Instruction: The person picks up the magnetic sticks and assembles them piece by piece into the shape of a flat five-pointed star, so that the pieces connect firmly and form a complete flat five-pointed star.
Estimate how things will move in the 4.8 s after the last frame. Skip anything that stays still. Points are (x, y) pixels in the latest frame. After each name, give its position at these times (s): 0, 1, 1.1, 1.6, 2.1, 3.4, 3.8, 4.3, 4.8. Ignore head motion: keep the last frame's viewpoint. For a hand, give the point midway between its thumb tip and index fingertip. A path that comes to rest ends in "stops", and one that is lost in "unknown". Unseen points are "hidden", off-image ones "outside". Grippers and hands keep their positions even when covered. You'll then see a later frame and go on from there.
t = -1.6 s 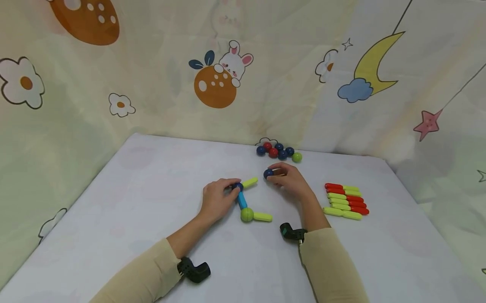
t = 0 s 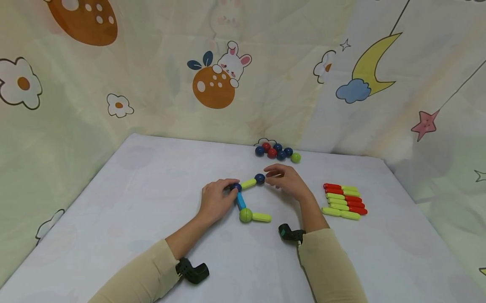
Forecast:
lime green magnetic stick: (331, 211) (331, 211) (331, 211) (331, 211) (330, 210) (308, 180) (290, 178) (276, 180) (270, 183)
right hand: (267, 176) (301, 180) (306, 183) (327, 203) (330, 215) (306, 182) (287, 180) (273, 181) (268, 184)

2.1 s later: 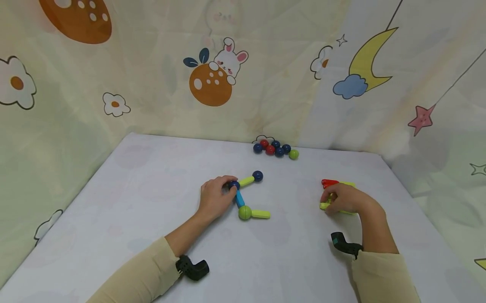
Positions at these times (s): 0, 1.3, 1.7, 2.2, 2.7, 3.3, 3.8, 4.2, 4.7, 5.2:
magnetic stick and ball assembly: (239, 199) (239, 199) (240, 200) (240, 200) (240, 200) (241, 203) (239, 208) stops
dark blue magnetic ball: (257, 176) (257, 176) (257, 176) (257, 176) (257, 176) (255, 178) (250, 179) stops
lime green magnetic stick: (328, 206) (306, 177) (288, 175) (275, 177) (269, 180) (268, 181) (263, 181) stops
left hand: (237, 184) (238, 184) (237, 184) (237, 184) (237, 184) (237, 186) (240, 180) (251, 176) stops
right hand: (328, 211) (304, 179) (285, 177) (272, 178) (266, 181) (266, 182) (261, 183) (259, 182) (272, 170) (298, 159)

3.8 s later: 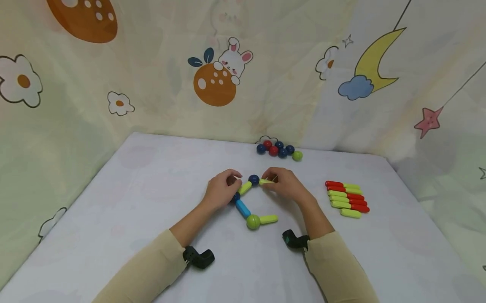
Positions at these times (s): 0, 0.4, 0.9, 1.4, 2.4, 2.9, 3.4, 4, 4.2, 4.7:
green magnetic ball: (298, 156) (298, 156) (298, 156) (298, 156) (300, 156) (296, 161) (286, 173) (281, 183) (280, 183) (276, 184)
left hand: (243, 180) (254, 177) stops
right hand: (264, 184) (262, 183) (275, 171) (302, 160) (301, 156) (299, 161) (289, 173) (282, 183) stops

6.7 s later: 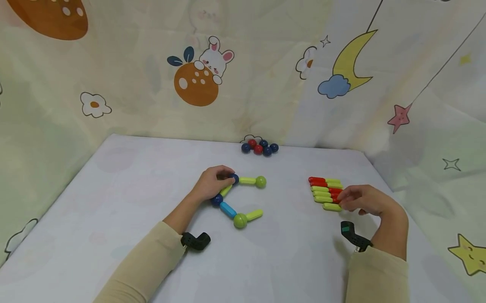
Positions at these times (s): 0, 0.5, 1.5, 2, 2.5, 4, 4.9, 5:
magnetic stick and ball assembly: (228, 210) (228, 211) (228, 211) (228, 210) (228, 211) (228, 211) (242, 229) (242, 230)
dark blue magnetic ball: (235, 179) (234, 179) (234, 179) (234, 179) (234, 179) (232, 179) (221, 198) (219, 200)
lime green magnetic stick: (248, 181) (248, 181) (248, 181) (248, 181) (248, 181) (248, 181) (232, 191) (230, 192)
green magnetic ball: (260, 182) (260, 182) (260, 182) (260, 182) (260, 182) (260, 182) (242, 183) (241, 184)
lime green magnetic stick: (333, 207) (332, 207) (325, 206) (313, 200) (297, 196) (267, 188) (256, 185) (254, 186)
right hand: (343, 205) (343, 209) (334, 210) (319, 203) (302, 201) (271, 192) (263, 188) (262, 188)

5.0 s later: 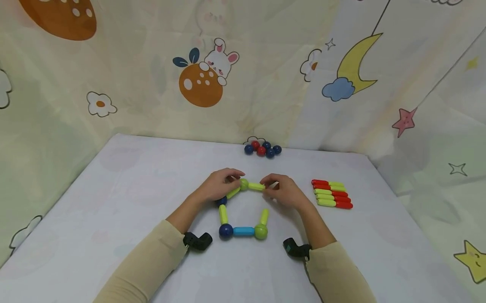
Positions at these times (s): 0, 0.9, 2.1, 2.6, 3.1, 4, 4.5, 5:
magnetic stick and ball assembly: (244, 231) (248, 232) (263, 219) stops
dark blue magnetic ball: (270, 153) (270, 153) (270, 153) (270, 153) (270, 153) (273, 156) (271, 166) (267, 176)
right hand: (264, 189) (267, 210) (270, 193) (270, 191) (274, 166) (276, 156) (271, 165) (268, 176)

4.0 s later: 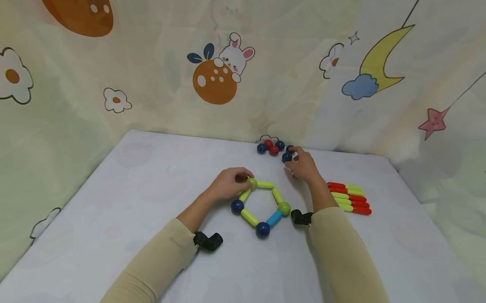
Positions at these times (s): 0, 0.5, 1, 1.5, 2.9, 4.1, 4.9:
dark blue magnetic ball: (287, 157) (284, 166) (280, 177) (277, 180) (277, 181) (278, 185) (278, 186)
right hand: (290, 156) (284, 165) (281, 177) (278, 180) (280, 186) (278, 189) (278, 189)

